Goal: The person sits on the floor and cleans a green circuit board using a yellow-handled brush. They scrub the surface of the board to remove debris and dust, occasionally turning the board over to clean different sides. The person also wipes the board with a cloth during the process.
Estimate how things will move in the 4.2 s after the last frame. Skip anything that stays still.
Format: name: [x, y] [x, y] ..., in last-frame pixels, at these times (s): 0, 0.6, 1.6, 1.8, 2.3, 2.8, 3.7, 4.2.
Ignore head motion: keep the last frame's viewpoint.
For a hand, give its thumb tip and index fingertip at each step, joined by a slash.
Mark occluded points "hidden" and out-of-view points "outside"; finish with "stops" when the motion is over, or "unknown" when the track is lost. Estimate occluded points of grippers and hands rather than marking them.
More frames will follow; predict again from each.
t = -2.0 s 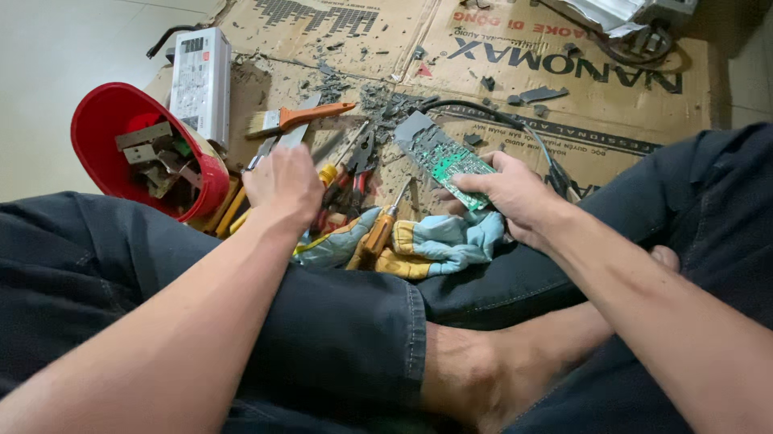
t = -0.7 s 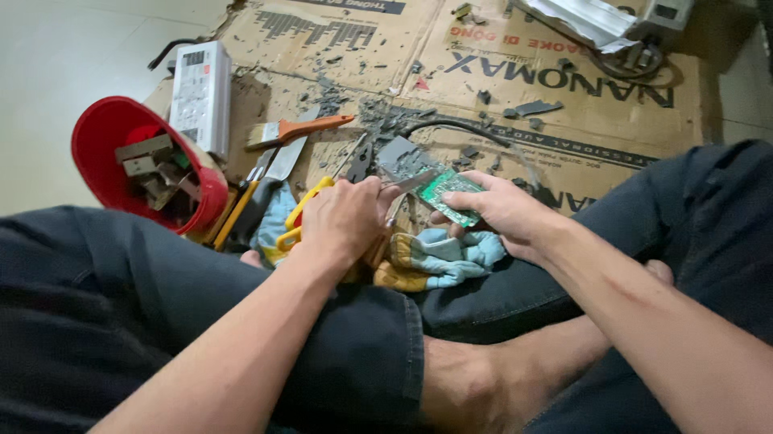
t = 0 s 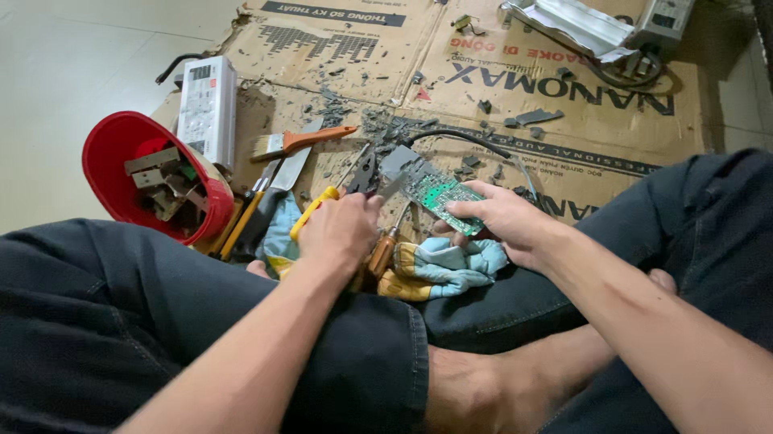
yellow-handled scraping knife: [338, 227] [330, 223] [343, 229] [339, 220] [348, 224] [355, 234] [353, 232] [350, 229]
left hand: [382, 202]/[370, 221] [377, 190]/[363, 215] [388, 201]/[379, 219] [391, 183]/[375, 209] [402, 191]/[384, 213] [404, 196]/[392, 222] [398, 198]/[385, 219] [393, 201]/[381, 220]

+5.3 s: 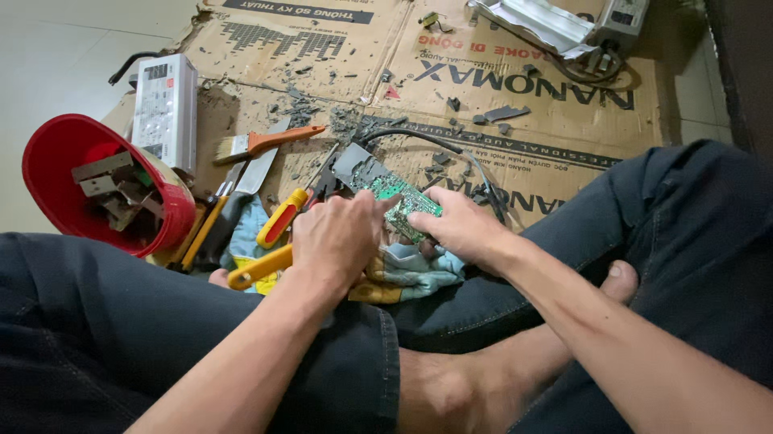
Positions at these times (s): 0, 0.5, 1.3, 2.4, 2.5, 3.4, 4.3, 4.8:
left hand: [382, 204]/[364, 223] [393, 211]/[374, 227] [400, 223]/[384, 236] [400, 208]/[382, 226] [401, 212]/[383, 227] [385, 202]/[372, 214] [397, 219]/[391, 225] [391, 204]/[377, 218]
right hand: [407, 220]/[411, 216] [418, 212]/[420, 210] [420, 219]/[425, 228] [421, 220]/[429, 222] stops

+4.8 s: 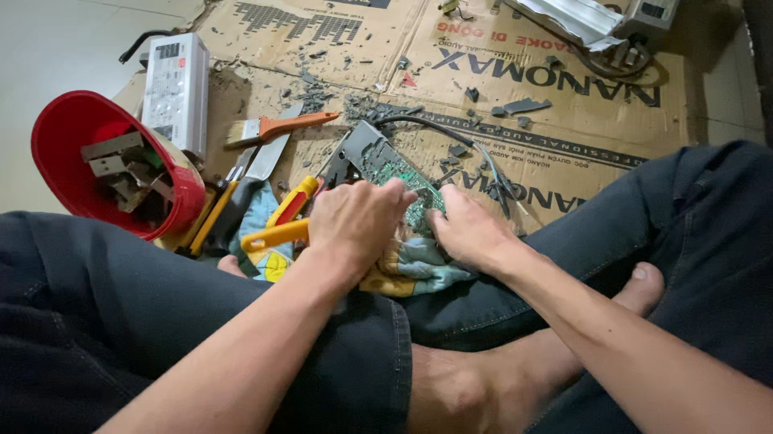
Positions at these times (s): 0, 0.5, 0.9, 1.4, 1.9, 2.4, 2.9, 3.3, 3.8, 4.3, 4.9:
green circuit board with gray coating: [389, 171] [390, 171] [387, 171] [389, 170] [389, 168] [390, 167] [403, 188] [411, 223] hidden hidden [387, 156]
yellow-handled scraping knife: [331, 222] [337, 231] [340, 234] [325, 232] [336, 234] [333, 234] [286, 179] [269, 154] [245, 145] [268, 177] [315, 233]
left hand: [405, 195]/[390, 208] [411, 199]/[394, 215] [418, 201]/[395, 218] [402, 200]/[381, 216] [414, 209]/[393, 224] [410, 210]/[389, 219] [377, 153]/[359, 156] [356, 123]/[349, 135] [325, 84]/[327, 101] [347, 119]/[345, 143] [399, 191]/[379, 204]
right hand: [431, 214]/[436, 214] [433, 214]/[439, 210] [428, 212]/[433, 210] [431, 211]/[436, 209] [425, 211]/[436, 207] [426, 213]/[436, 207] [415, 211]/[434, 190] [380, 185]/[395, 168] [325, 144]/[347, 134] [358, 163]/[364, 151] [422, 165]/[433, 149]

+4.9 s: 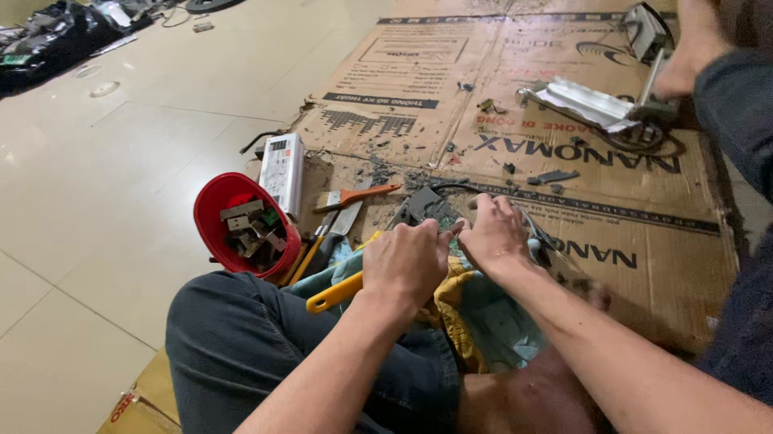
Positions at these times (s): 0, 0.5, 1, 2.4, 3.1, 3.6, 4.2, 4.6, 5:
green circuit board with gray coating: [436, 216] [446, 227] [449, 227] [449, 238] [463, 219] [459, 250] [449, 253] stops
yellow-handled scraping knife: [383, 270] [399, 284] [394, 297] [397, 286] [413, 300] [395, 293] [390, 267] [383, 276] [381, 279]
light blue and yellow cloth: [459, 309] [459, 309] [459, 309] [459, 309] [471, 291] [466, 284] stops
left hand: [450, 236]/[433, 249] [454, 254]/[439, 267] [452, 272]/[436, 282] [450, 257]/[438, 270] [464, 311]/[454, 287] [459, 305]/[442, 286] [458, 250]/[426, 267] [453, 255]/[424, 278] [449, 263]/[421, 276]
right hand: [466, 223]/[474, 211] [481, 248]/[502, 238] [470, 255]/[490, 249] [473, 282]/[467, 289] [500, 211]/[496, 213] [486, 266]/[481, 269] [459, 278]/[474, 269] [461, 283]/[465, 280] [458, 283]/[464, 285]

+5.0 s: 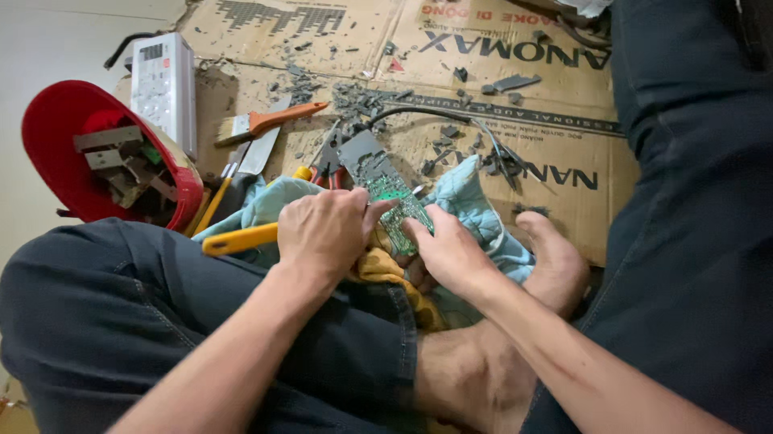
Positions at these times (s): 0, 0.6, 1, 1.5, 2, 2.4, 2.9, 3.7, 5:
yellow-handled scraping knife: [302, 229] [295, 226] [309, 228] [319, 236] [305, 225] [304, 220] [313, 231] [323, 221] [315, 210]
left hand: [385, 202]/[354, 218] [371, 192]/[349, 220] [388, 202]/[362, 218] [393, 196]/[369, 209] [383, 188]/[361, 211] [382, 193]/[356, 217] [389, 190]/[367, 210] [397, 184]/[373, 203] [389, 187]/[375, 197]
right hand: [398, 225]/[407, 223] [397, 227]/[415, 218] [387, 219]/[407, 209] [393, 222]/[414, 212] [393, 223]/[410, 218] [394, 221]/[409, 217] [388, 222]/[404, 239] [389, 227]/[406, 235] [394, 229]/[410, 239]

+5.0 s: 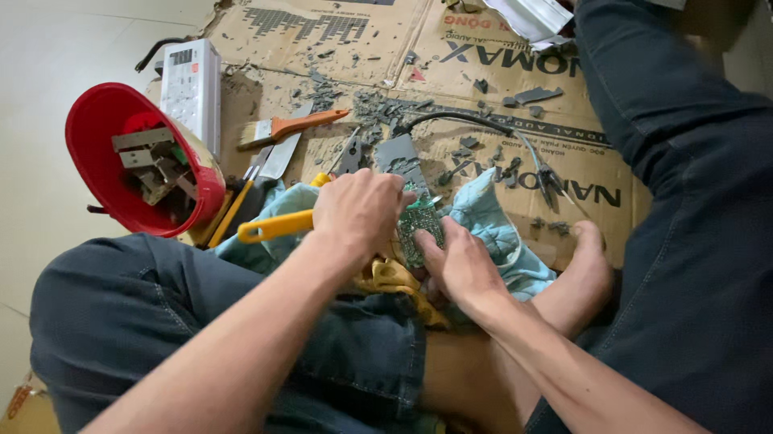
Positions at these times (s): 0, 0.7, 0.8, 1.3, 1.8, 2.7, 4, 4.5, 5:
green circuit board with gray coating: [411, 198] [413, 184] [415, 182] [424, 181] [413, 178] [423, 202] [429, 197] stops
yellow-handled scraping knife: [335, 215] [310, 220] [320, 213] [347, 232] [336, 215] [321, 229] [328, 245] [330, 246] [338, 244]
left hand: [409, 195]/[394, 204] [391, 175]/[369, 197] [405, 170]/[380, 202] [418, 198]/[406, 206] [395, 198]/[390, 191] [396, 196]/[374, 221] [406, 211]/[383, 235] [405, 217]/[384, 237] [404, 224]/[388, 239]
right hand: [413, 238]/[428, 248] [415, 181]/[433, 200] [425, 172]/[433, 198] [423, 182]/[450, 193] [461, 165]/[413, 141] [427, 246]/[470, 218] [432, 235]/[471, 208] stops

